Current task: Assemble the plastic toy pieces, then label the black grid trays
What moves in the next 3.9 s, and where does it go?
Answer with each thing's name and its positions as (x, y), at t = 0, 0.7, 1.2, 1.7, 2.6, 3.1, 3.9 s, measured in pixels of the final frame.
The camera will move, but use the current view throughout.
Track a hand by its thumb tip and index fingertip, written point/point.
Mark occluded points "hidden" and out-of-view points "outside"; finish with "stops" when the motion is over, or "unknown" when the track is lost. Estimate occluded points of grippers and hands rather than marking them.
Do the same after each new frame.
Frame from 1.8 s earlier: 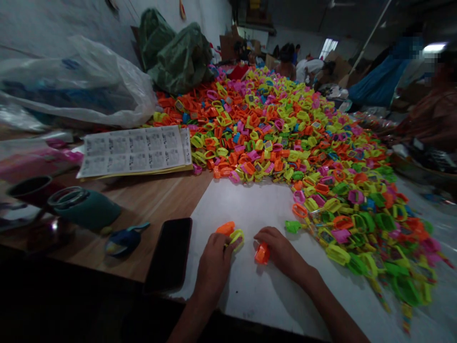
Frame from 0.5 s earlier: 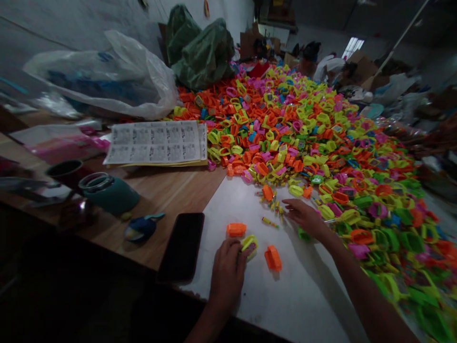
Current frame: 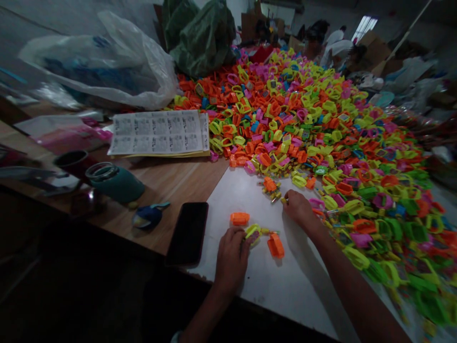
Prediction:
yellow toy watch: (253, 232) (253, 242) (269, 238) (256, 245) (263, 255) (265, 254) (263, 274)
small yellow toy sticks: (284, 200) (276, 220) (288, 245) (287, 252) (286, 256) (282, 254) hidden
left hand: (250, 238)/(250, 238) (245, 239)/(250, 240) (258, 242)/(258, 232) (254, 238)/(256, 228) (262, 248)/(263, 254) (262, 250)/(265, 255) (264, 262)/(261, 279)
right hand: (286, 202)/(284, 200) (272, 225)/(271, 221) (279, 249)/(279, 248) (275, 261)/(274, 249) (282, 258)/(276, 251) (284, 256)/(272, 248) (274, 277)/(271, 279)

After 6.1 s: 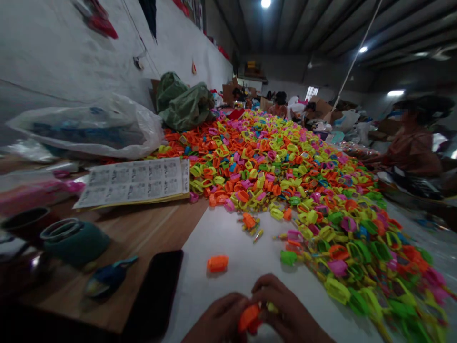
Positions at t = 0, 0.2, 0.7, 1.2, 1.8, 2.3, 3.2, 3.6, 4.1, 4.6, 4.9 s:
orange toy watch: (249, 318) (247, 330) (242, 320) (244, 317) (244, 324) outside hidden hidden hidden hidden hidden
orange toy watch: (218, 264) (218, 264) (218, 264) (218, 264) (218, 264) (218, 264) (223, 283) (232, 292) (234, 316) (241, 307) (239, 317)
small yellow toy sticks: (272, 307) (273, 315) (261, 311) (260, 315) (259, 321) hidden hidden hidden hidden hidden hidden
small yellow toy stick: (258, 235) (258, 235) (258, 235) (258, 235) (258, 235) (258, 235) (261, 238) (246, 286) (249, 314) (252, 302) hidden
left hand: (247, 300)/(252, 319) (253, 321)/(255, 334) (246, 311)/(247, 327) (245, 309)/(247, 318) (246, 314)/(248, 332) (249, 326)/outside (226, 286)/(227, 277) (238, 295)/(239, 285) (243, 316)/(246, 318) (239, 301)/(246, 306) (242, 304)/(238, 332)
right hand: (261, 316)/(250, 310) (262, 323)/(251, 316) (263, 320)/(251, 311) (266, 323)/(253, 320) (270, 329)/(253, 318) outside (263, 242)/(259, 237) (248, 295)/(244, 286) (254, 320)/(244, 318) (257, 311)/(246, 299) (252, 325)/(251, 314)

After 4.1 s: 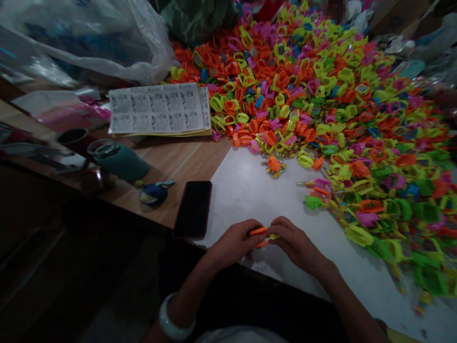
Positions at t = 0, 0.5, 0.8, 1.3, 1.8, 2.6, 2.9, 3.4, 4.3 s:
orange toy watch: (259, 235) (264, 230) (262, 237) (328, 198) hidden hidden hidden hidden hidden
orange toy watch: (274, 165) (274, 165) (274, 165) (274, 165) (269, 170) (247, 201) (249, 206) (251, 205) (255, 214)
yellow toy stick with green tip: hidden hidden hidden hidden hidden (269, 179) (279, 186) (281, 191) (281, 191)
small yellow toy stick: hidden hidden hidden hidden hidden (269, 197) (270, 199) (269, 206) (267, 221)
left hand: (265, 235)/(266, 237) (261, 225)/(265, 229) (264, 228)/(259, 244) (270, 209)/(268, 205) (266, 175)/(267, 173) (244, 202)/(247, 200) (249, 207)/(247, 205) (249, 208)/(248, 209) (255, 219)/(254, 218)
right hand: (274, 239)/(265, 237) (276, 234)/(267, 224) (271, 242)/(270, 235) (337, 213)/(335, 207) (273, 174)/(269, 169) (273, 186)/(270, 184) (274, 200)/(278, 196) (255, 189)/(256, 188) (268, 221)/(258, 215)

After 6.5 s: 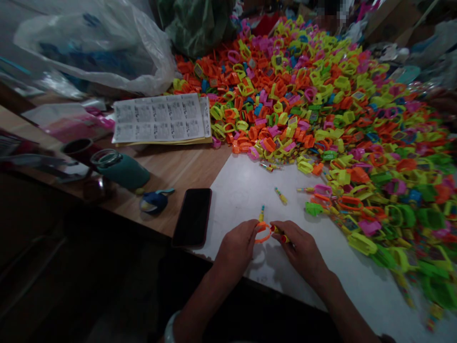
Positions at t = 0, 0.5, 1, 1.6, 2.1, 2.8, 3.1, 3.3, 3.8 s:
orange toy watch: (263, 233) (266, 251) (267, 263) hidden hidden hidden hidden hidden hidden
orange toy watch: hidden hidden hidden hidden hidden (256, 229) (261, 239) (263, 239) (261, 244)
small yellow toy stick: (281, 235) (283, 263) (283, 277) hidden hidden hidden hidden hidden hidden
small yellow toy stick: hidden hidden hidden hidden hidden (277, 228) (281, 237) (282, 238) (282, 248)
left hand: (259, 229)/(263, 228) (258, 244)/(260, 252) (266, 250)/(264, 262) (251, 215)/(254, 216) (249, 218)/(254, 218) (256, 221)/(261, 228) (260, 233)/(264, 236) (262, 235)/(264, 237) (258, 236)/(262, 242)
right hand: (280, 237)/(270, 226) (281, 258)/(269, 245) (284, 268)/(271, 263) (269, 221)/(258, 217) (265, 149)/(270, 144) (272, 231)/(268, 215) (279, 241)/(273, 233) (282, 240)/(273, 232) (280, 244)/(267, 240)

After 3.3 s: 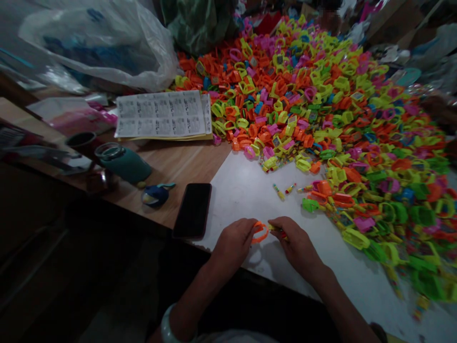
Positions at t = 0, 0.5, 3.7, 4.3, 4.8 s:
yellow toy watch: hidden hidden (262, 227) (270, 239) (267, 243)
small yellow toy stick: (277, 231) (277, 240) hidden hidden hidden
left hand: (258, 228)/(260, 230) (255, 229)/(258, 235) (265, 224)/(263, 224) (269, 230)/(269, 238) (265, 234)/(263, 247)
right hand: (278, 233)/(269, 225) (275, 236)/(263, 233) (281, 234)/(278, 223) (285, 241)/(279, 231) (281, 247)/(271, 239)

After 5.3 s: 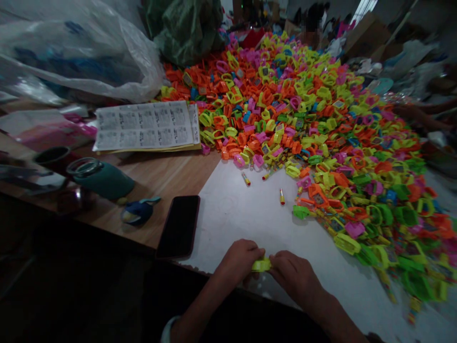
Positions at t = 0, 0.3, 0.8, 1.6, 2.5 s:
pink toy watch: (240, 161) (240, 161) (235, 159) (241, 182) (248, 246)
yellow toy stick with red cap: (246, 179) (246, 179) (246, 179) (263, 186) (267, 241)
left hand: (267, 246)/(263, 263) (246, 209)/(247, 214) (233, 161)/(231, 153) (236, 181)/(238, 180) (250, 232)/(254, 235)
right hand: (273, 268)/(271, 265) (333, 214)/(330, 200) (260, 176)/(256, 173) (259, 192)/(258, 185) (262, 248)/(258, 233)

